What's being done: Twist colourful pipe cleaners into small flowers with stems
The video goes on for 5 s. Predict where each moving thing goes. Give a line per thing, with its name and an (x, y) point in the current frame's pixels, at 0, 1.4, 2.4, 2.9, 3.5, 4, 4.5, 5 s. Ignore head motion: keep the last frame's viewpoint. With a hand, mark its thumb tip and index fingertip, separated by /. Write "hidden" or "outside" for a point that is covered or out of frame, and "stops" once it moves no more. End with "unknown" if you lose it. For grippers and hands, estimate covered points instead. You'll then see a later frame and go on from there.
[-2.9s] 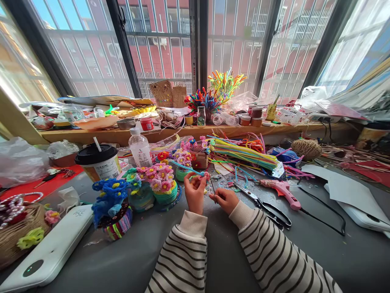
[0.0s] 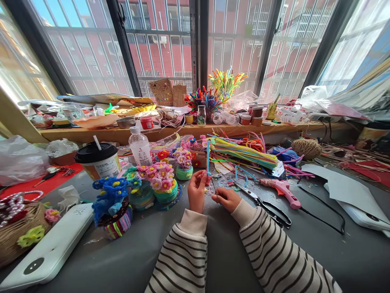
pink pipe cleaner flower with blue stem: (208, 166) (200, 170) (210, 165) stops
left hand: (206, 176)/(204, 173) (206, 177)/(197, 175) stops

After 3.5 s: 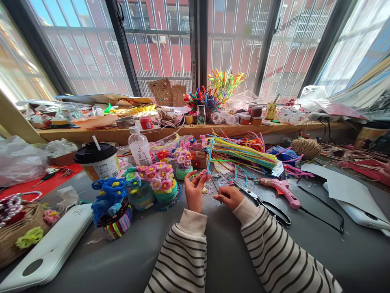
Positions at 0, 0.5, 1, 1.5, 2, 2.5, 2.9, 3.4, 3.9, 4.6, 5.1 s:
pink pipe cleaner flower with blue stem: (209, 164) (213, 166) (213, 167) (211, 166) (216, 167) (213, 165) (219, 171) (219, 170) (220, 175) (218, 170) (216, 168)

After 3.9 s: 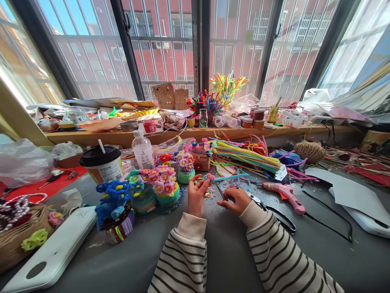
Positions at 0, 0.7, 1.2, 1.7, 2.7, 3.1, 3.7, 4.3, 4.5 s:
pink pipe cleaner flower with blue stem: (222, 179) (220, 174) (218, 171) (214, 170) (210, 173) (215, 189) (221, 202) (212, 197) (213, 198)
thin metal tweezers: (221, 192) (220, 191) (221, 192) (221, 189) (240, 179) (239, 178) (222, 189) stops
left hand: (208, 181)/(200, 176) (208, 180)/(200, 177) (210, 180)/(202, 178) (208, 180)/(200, 179) (202, 178)/(199, 176) (208, 179)/(207, 177) (217, 185)/(217, 182) (213, 182)/(212, 182) (212, 182)/(212, 183)
right hand: (217, 203)/(227, 204) (218, 200)/(229, 202) (217, 200)/(228, 203) (219, 197)/(230, 201) (245, 178)/(236, 186) (230, 186)/(230, 197) (220, 199)/(230, 202) (217, 200)/(228, 204) (217, 199)/(225, 207)

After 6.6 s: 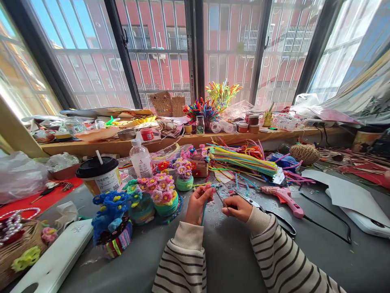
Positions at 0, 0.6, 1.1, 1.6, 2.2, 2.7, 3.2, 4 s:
pink pipe cleaner flower with blue stem: (205, 202) (207, 202) (210, 205) (213, 207) (215, 209) (217, 208) (219, 209) (215, 207)
right hand: (221, 210)/(231, 215) (218, 210)/(229, 213) (217, 209)/(228, 212) (215, 206)/(227, 212) (215, 208)/(227, 212) (216, 208)/(225, 212) (214, 205)/(221, 213) (214, 203)/(223, 211)

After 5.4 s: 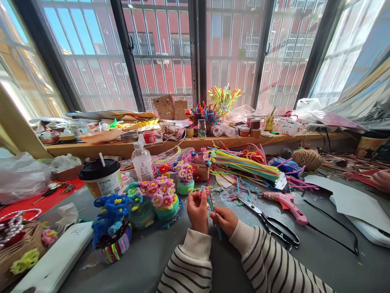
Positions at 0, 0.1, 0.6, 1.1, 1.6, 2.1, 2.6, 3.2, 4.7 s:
pink pipe cleaner flower with blue stem: (211, 207) (211, 207) (212, 211) (213, 211) (212, 209) (210, 200) (218, 193) (218, 193) (219, 197)
thin metal tweezers: (212, 203) (212, 204) (212, 205) (212, 206) (212, 204) (226, 192) (216, 202) stops
left hand: (206, 192)/(202, 196) (205, 192)/(201, 196) (205, 192)/(202, 193) (206, 192)/(203, 194) (206, 192)/(202, 193) (201, 191)/(198, 189) (204, 192)/(201, 195) stops
right hand: (211, 212)/(215, 224) (210, 213)/(216, 224) (212, 215)/(216, 225) (212, 215)/(215, 226) (211, 213)/(216, 225) (223, 201)/(227, 212) (210, 211)/(218, 220) (210, 210)/(214, 221) (211, 211)/(214, 222)

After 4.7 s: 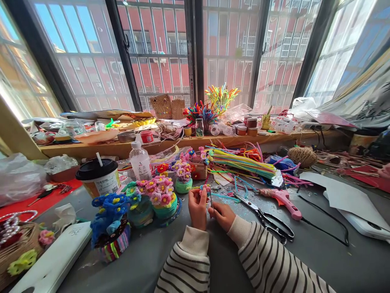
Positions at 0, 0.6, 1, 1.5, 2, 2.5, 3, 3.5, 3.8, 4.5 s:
pink pipe cleaner flower with blue stem: (216, 195) (218, 192) (209, 193) (214, 208) (218, 208) (215, 206) (215, 196) (216, 197) (216, 197) (209, 193)
thin metal tweezers: (211, 200) (211, 201) (224, 191) (228, 184) (230, 185) (224, 187) (222, 187) (221, 187) (222, 187) (221, 190)
left hand: (205, 190)/(201, 193) (204, 190)/(200, 192) (196, 189)/(196, 187) (214, 193)/(213, 193) (219, 194)/(220, 198) (215, 192)/(218, 201) (214, 193)/(217, 195) (213, 192)/(214, 206) (215, 193)/(216, 206) (208, 190)/(211, 190)
right hand: (209, 208)/(212, 219) (207, 207)/(215, 217) (226, 204)/(223, 215) (221, 193)/(219, 196) (221, 193)/(224, 199) (217, 194)/(220, 200) (214, 195)/(219, 203) (217, 195)/(220, 204) (218, 193)/(219, 203) (216, 199)/(220, 210)

